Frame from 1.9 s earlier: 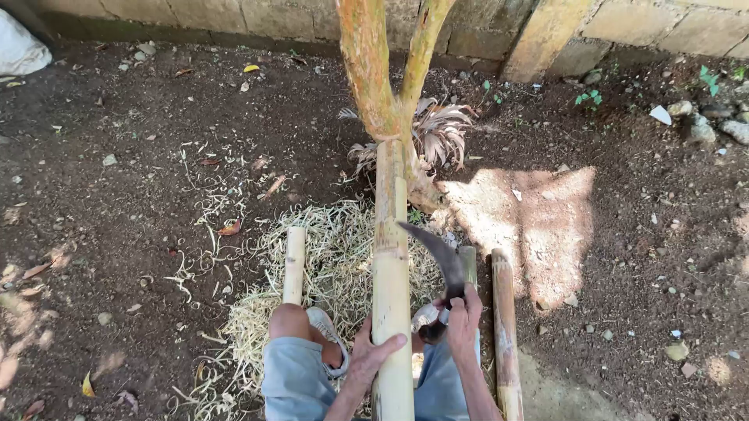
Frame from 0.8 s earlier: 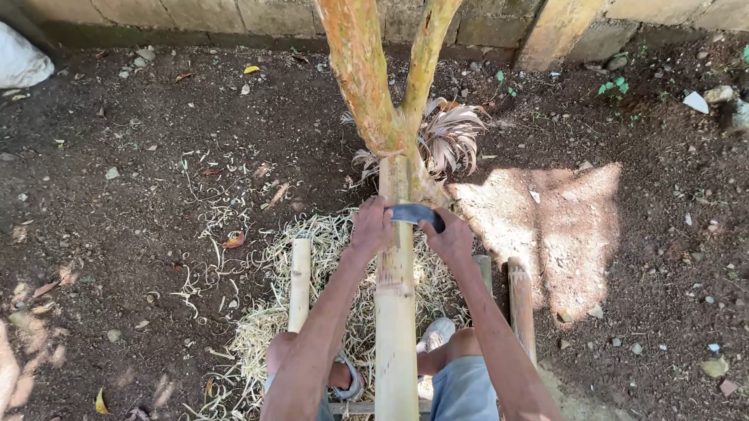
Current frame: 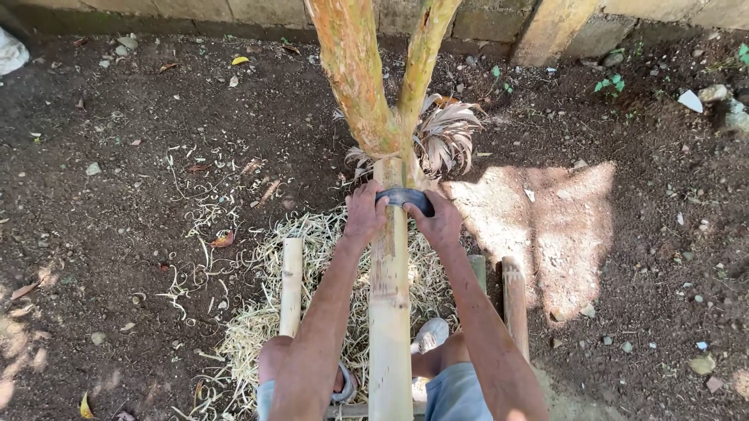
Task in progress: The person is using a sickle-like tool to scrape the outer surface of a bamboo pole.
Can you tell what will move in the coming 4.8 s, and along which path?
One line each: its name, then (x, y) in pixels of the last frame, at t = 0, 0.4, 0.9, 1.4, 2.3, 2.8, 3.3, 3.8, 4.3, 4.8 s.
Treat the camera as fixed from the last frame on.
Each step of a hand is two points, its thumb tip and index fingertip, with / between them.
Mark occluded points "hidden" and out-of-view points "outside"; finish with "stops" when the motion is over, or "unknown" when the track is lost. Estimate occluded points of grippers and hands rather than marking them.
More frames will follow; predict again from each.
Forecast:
curved dark sickle: (414, 196) (416, 224) (415, 257) (423, 280) (415, 202) (416, 245) (471, 254) (411, 231) (404, 192) (406, 209)
left hand: (386, 200)/(380, 194) (384, 226)/(381, 220) (383, 260)/(375, 251) (381, 290)/(380, 280) (380, 209)/(374, 198) (376, 252)/(372, 248) (359, 269)/(361, 266) (379, 234)/(377, 225) (375, 196)/(370, 188) (376, 213)/(369, 206)
right hand: (404, 207)/(422, 193) (405, 233)/(424, 219) (404, 267)/(419, 256) (413, 290)/(421, 274) (405, 212)/(422, 201) (405, 256)/(420, 243) (466, 274)/(472, 273) (398, 241)/(420, 233) (392, 203)/(416, 201) (394, 218)/(418, 216)

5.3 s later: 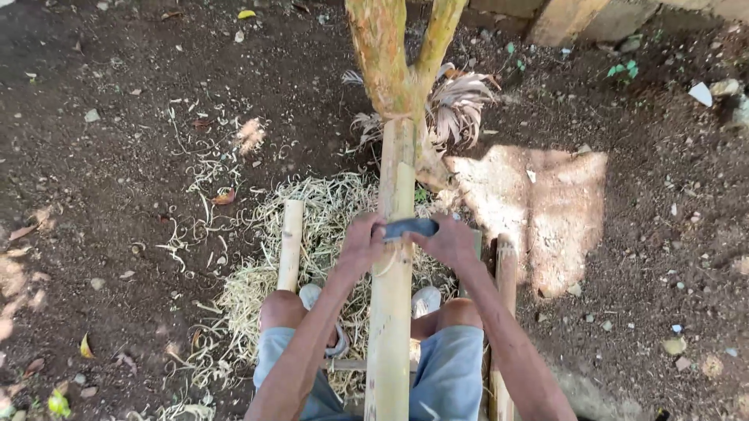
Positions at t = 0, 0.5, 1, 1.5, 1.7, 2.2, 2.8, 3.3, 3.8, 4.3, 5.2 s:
curved dark sickle: (421, 226) (416, 175) (416, 159) (418, 189) (416, 211) (411, 204) (408, 160) (408, 207) (407, 247) (405, 258) (424, 182)
left hand: (382, 231)/(385, 228) (386, 178)/(380, 177) (384, 163)/(377, 161) (383, 189)/(374, 188) (381, 209)/(373, 210) (375, 216)/(372, 218) (379, 169)/(372, 166) (375, 214)/(370, 214) (379, 343)/(382, 314) (406, 338)/(385, 310) (399, 178)/(393, 165)
right hand: (407, 234)/(429, 227) (403, 185)/(427, 180) (404, 168)/(429, 161) (405, 197)/(428, 194) (402, 220)/(426, 212) (397, 216)/(422, 220) (397, 169)/(424, 166) (397, 218)/(422, 212) (404, 259)/(422, 264) (403, 271)/(410, 275) (414, 188)/(429, 196)

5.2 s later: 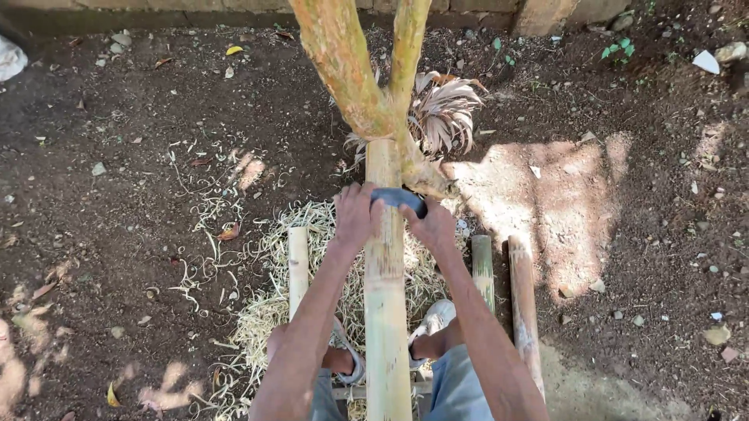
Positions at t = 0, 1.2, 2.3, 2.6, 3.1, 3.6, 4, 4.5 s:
curved dark sickle: (410, 200) (417, 242) (405, 177) (405, 188) (409, 250) (415, 227) (409, 180) (409, 191)
left hand: (381, 200)/(375, 187) (381, 242)/(373, 232) (366, 184)/(361, 176) (366, 193)/(361, 182) (366, 259)/(359, 248) (375, 228)/(375, 226) (372, 178)/(373, 172) (374, 186)/(372, 182)
right hand: (401, 207)/(418, 212) (403, 245)/(424, 248) (400, 186)/(413, 174) (400, 197)/(416, 185) (407, 261)/(420, 247) (409, 238)/(424, 231) (397, 191)/(418, 187) (397, 201)/(417, 195)

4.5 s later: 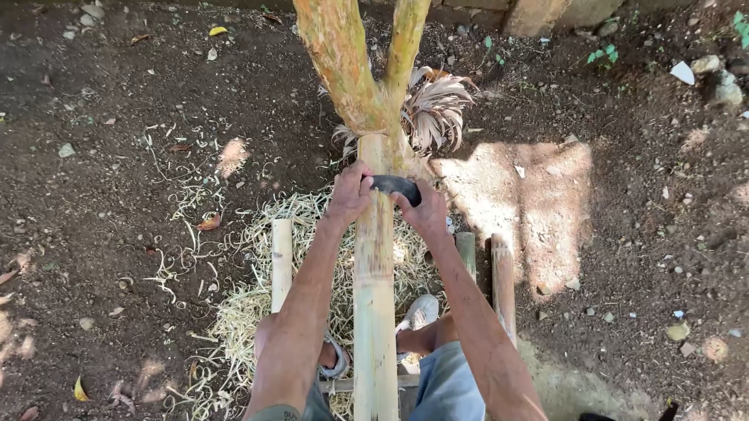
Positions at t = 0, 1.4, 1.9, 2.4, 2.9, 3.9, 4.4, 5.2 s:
curved dark sickle: (404, 186) (388, 179) (383, 175) (386, 204) (385, 268) (389, 188) (385, 208) (383, 211)
left hand: (369, 179)/(367, 176) (342, 186)/(336, 191) (340, 184)/(332, 186) (341, 210)/(331, 210) (333, 272)/(323, 273) (344, 192)/(334, 193) (340, 215)/(332, 214) (338, 222)/(330, 230)
right hand: (392, 195)/(412, 190) (393, 190)/(402, 184) (391, 185)/(400, 181) (394, 215)/(405, 209) (395, 274)/(403, 268) (396, 198)/(406, 189) (394, 220)/(404, 217) (396, 224)/(403, 219)

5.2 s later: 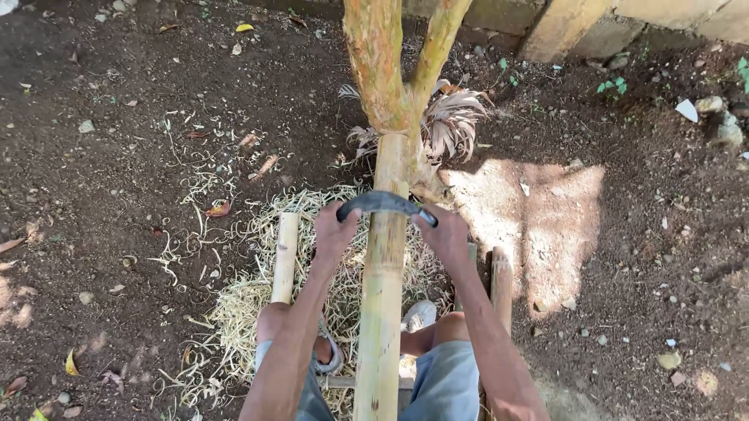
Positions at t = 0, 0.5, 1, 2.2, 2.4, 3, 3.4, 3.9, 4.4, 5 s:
curved dark sickle: (401, 205) (399, 175) (396, 212) (401, 172) (402, 177) (401, 201) (399, 231) (412, 288) (452, 264) (452, 261)
left hand: (357, 212)/(349, 219) (355, 184)/(346, 188) (352, 217)/(343, 218) (359, 178)/(354, 179) (360, 183)/(355, 184) (356, 203)/(353, 204) (350, 237)/(346, 240) (336, 281)/(338, 276) (382, 343)/(389, 331) (404, 343)/(385, 323)
right hand: (414, 218)/(420, 214) (409, 186)/(418, 182) (407, 222)/(420, 216) (415, 182)/(426, 182) (414, 188)/(426, 189) (416, 213)/(427, 214) (412, 247)/(423, 253) (435, 315)/(438, 313) (463, 311)/(454, 316) (462, 305)/(452, 313)

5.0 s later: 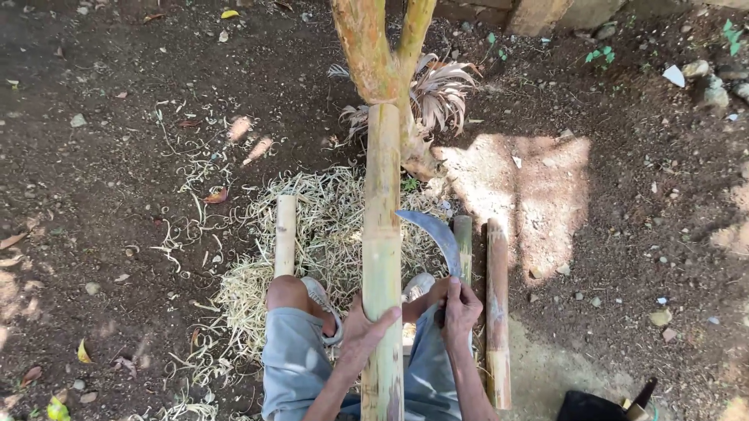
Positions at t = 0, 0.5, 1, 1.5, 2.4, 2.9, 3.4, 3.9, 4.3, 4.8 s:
curved dark sickle: (444, 235) (407, 178) (399, 147) (399, 155) (404, 197) (413, 223) (412, 148) (411, 152) (414, 186) (410, 210)
left hand: (398, 312)/(379, 296) (383, 178)/(373, 156) (371, 142)/(362, 126) (370, 150)/(358, 142) (372, 193)/(359, 180) (369, 218)/(374, 204) (381, 142)/(379, 138) (382, 143)/(381, 138) (385, 177)/(381, 174) (374, 213)/(368, 205)
right hand: (454, 277)/(446, 285) (420, 201)/(425, 204) (409, 160)/(415, 160) (408, 170)/(415, 175) (413, 211)/(421, 214) (430, 243)/(432, 237) (403, 155)/(420, 156) (398, 157)/(416, 166) (401, 192)/(421, 197) (398, 219)/(418, 216)

